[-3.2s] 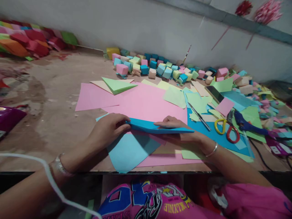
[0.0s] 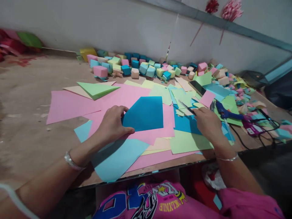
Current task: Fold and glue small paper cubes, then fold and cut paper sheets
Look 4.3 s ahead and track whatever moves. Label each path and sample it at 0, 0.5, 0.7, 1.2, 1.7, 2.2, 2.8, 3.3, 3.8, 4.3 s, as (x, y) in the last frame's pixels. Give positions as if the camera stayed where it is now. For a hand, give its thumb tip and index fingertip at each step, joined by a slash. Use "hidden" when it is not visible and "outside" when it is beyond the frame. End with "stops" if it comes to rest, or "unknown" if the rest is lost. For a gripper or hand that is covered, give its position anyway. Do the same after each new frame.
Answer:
metal craft knife: (190, 109) (178, 128) (177, 127) (171, 124) (170, 130) (171, 130) (168, 132) (166, 133) (161, 133) (162, 130)
left hand: (135, 129)/(129, 112) (134, 128)/(127, 118) (134, 127)/(126, 116) (137, 127)/(146, 120) (141, 139)/(150, 128) (141, 140)/(151, 129) (142, 140)/(151, 129) (143, 141)/(151, 129) (146, 144)/(153, 128) (139, 130)/(146, 122)
right hand: (196, 116)/(191, 112) (192, 129)/(184, 127) (190, 128)/(182, 127) (179, 122)/(171, 123) (183, 130)/(173, 128) (187, 132)/(175, 129) (182, 135)/(172, 131) (180, 138)/(171, 133) (174, 137)/(166, 131) (174, 135)/(166, 129)

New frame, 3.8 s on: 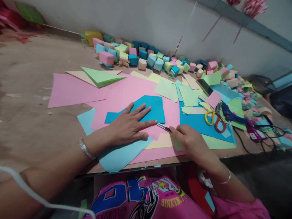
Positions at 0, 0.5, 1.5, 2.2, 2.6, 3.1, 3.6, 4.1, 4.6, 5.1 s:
metal craft knife: (166, 128) (167, 126) (149, 129) (150, 129) (147, 129) (143, 130) (141, 131) (130, 130) (122, 130) (109, 139)
left hand: (150, 138)/(157, 123) (143, 123)/(151, 116) (143, 123)/(151, 114) (133, 117)/(143, 111) (132, 117)/(143, 111) (132, 117)/(142, 109) (132, 118)/(141, 106) unknown
right hand: (179, 134)/(171, 128) (178, 132)/(170, 125) (157, 132)/(153, 128) (161, 132)/(152, 127) (159, 133)/(151, 128) (156, 136)/(147, 129) (155, 142)/(145, 130) (143, 140)/(136, 131) (130, 133)/(130, 134) (128, 150)/(124, 139)

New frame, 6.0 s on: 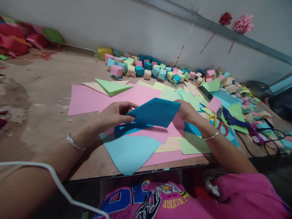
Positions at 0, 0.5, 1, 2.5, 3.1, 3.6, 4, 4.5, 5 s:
dark blue folded paper sheet: (155, 112) (121, 70) (122, 73) (148, 114) (146, 108) (148, 110) (148, 108) stops
metal craft knife: (170, 124) (192, 116) stops
dark blue paper strip: (132, 127) (137, 120) (153, 114) (185, 91) stops
left hand: (136, 119)/(138, 108) (121, 96)/(119, 91) (115, 95)/(114, 92) (136, 120)/(143, 121) (140, 116)/(137, 110) (140, 115)/(138, 110) (149, 124)/(148, 122) (152, 126)/(151, 119) (160, 114)/(163, 105)
right hand: (173, 109)/(169, 110) (158, 120)/(157, 120) (160, 126)/(159, 119) (164, 119)/(161, 123) (164, 118)/(166, 121) (164, 118)/(166, 118) (165, 121)/(164, 124) (163, 123)/(163, 126) (164, 124)/(162, 127)

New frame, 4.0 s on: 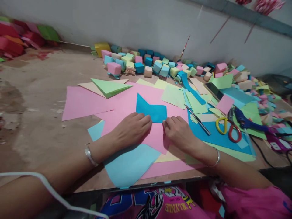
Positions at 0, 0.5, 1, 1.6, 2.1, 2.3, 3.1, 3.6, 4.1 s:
dark blue folded paper sheet: (149, 110) (149, 109) (151, 108) (156, 111) (157, 112) (157, 112) (148, 108) stops
metal craft knife: (199, 121) (199, 121) (199, 121) (197, 114) (179, 120) (178, 123) (171, 125) (164, 125) (157, 125)
left hand: (149, 129)/(149, 126) (153, 131)/(152, 123) (162, 116)/(165, 106) (156, 111)/(160, 109) (158, 113)/(159, 112) (159, 115)/(163, 114) (162, 118)/(169, 112) (163, 118)/(169, 112) (162, 115)/(169, 107)
right hand: (167, 125)/(166, 128) (166, 127)/(166, 130) (167, 129)/(165, 131) (208, 123)/(203, 116) (196, 124)/(187, 121) (192, 126)/(183, 123) (184, 130)/(177, 127) (176, 130)/(170, 128) (165, 129)/(161, 127)

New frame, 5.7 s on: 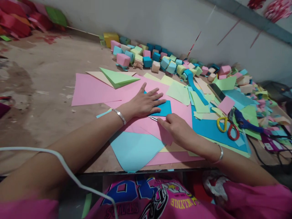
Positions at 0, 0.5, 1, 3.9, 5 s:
dark blue folded paper sheet: (160, 108) (160, 108) (155, 104) (108, 72) (108, 72)
metal craft knife: (155, 119) (142, 128) (154, 131) stops
dark blue folded paper offcut: hidden hidden (159, 112) (204, 88) (204, 88)
left hand: (160, 111)/(166, 102) (161, 103)/(166, 98) (154, 95)/(155, 95) (122, 187)/(129, 148) (113, 171)/(132, 158)
right hand: (166, 125)/(161, 124) (156, 131)/(150, 129) (169, 104)/(164, 98) (189, 163)/(186, 150) (157, 162)/(150, 153)

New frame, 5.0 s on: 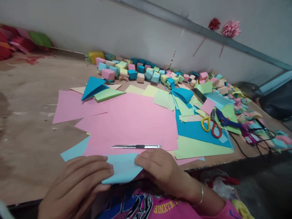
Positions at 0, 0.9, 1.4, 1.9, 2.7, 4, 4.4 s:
metal craft knife: (137, 147) (137, 147) (137, 147) (137, 147) (178, 94) (181, 103) (181, 103)
light blue paper sheet: (121, 167) (141, 134) (150, 120) (157, 143) (151, 131) (147, 109) (146, 110)
left hand: (97, 188)/(113, 169) (106, 173)/(100, 172) (120, 141)/(107, 108) (124, 159)/(129, 166) (124, 149)/(120, 156) (128, 130)/(138, 129) (136, 143)/(143, 129)

